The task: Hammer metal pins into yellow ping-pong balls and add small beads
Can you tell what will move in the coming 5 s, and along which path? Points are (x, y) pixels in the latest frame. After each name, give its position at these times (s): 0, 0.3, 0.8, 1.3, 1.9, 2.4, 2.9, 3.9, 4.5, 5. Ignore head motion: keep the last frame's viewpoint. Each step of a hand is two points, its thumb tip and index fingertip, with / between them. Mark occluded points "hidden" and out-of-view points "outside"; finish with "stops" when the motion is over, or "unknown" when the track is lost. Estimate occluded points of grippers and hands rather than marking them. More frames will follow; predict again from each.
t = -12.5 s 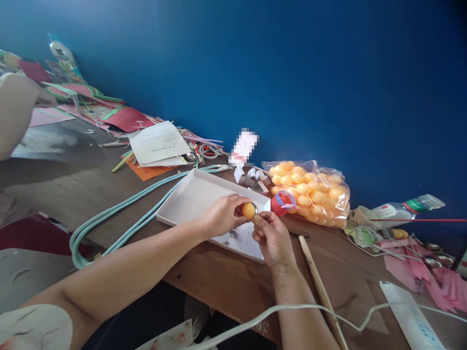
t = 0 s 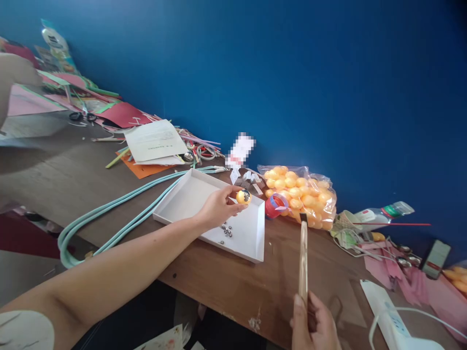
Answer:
yellow ping-pong ball with metal studs: (243, 197) (243, 197) (244, 197) (242, 196) (241, 196) (242, 198) (242, 198) (247, 205) (248, 209) (249, 211)
hammer with long wooden handle: (304, 269) (301, 277) (295, 277) (293, 273) (293, 273) (293, 273) (293, 273) hidden hidden hidden
left hand: (246, 206)/(243, 193) (246, 205)/(243, 192) (246, 206)/(243, 192) (245, 204)/(243, 191) (244, 204)/(242, 192) (245, 207)/(243, 193) (245, 208)/(244, 194) (252, 215)/(248, 202) (253, 219)/(251, 205) (255, 222)/(253, 211)
right hand: (300, 295)/(304, 293) (303, 297)/(308, 293) (296, 296)/(303, 294) (252, 245)/(247, 240) (233, 233)/(228, 234) (230, 237)/(226, 236) (236, 227)/(234, 228) (268, 216)/(269, 216) (262, 217)/(260, 215) (260, 217)/(260, 216)

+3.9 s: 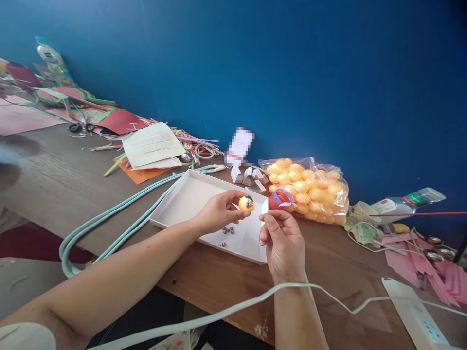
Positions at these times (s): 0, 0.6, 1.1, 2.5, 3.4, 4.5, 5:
yellow ping-pong ball with metal studs: (247, 204) (248, 208) (249, 211) (250, 214) stops
left hand: (251, 214)/(248, 200) (253, 219)/(251, 204) (255, 222)/(254, 210) (254, 227)/(254, 213) stops
right hand: (268, 216)/(270, 215) (261, 217)/(261, 215) (260, 217)/(261, 216) (261, 219)/(262, 217) (262, 220)/(263, 220) (261, 220)/(262, 220) (258, 220)/(262, 224)

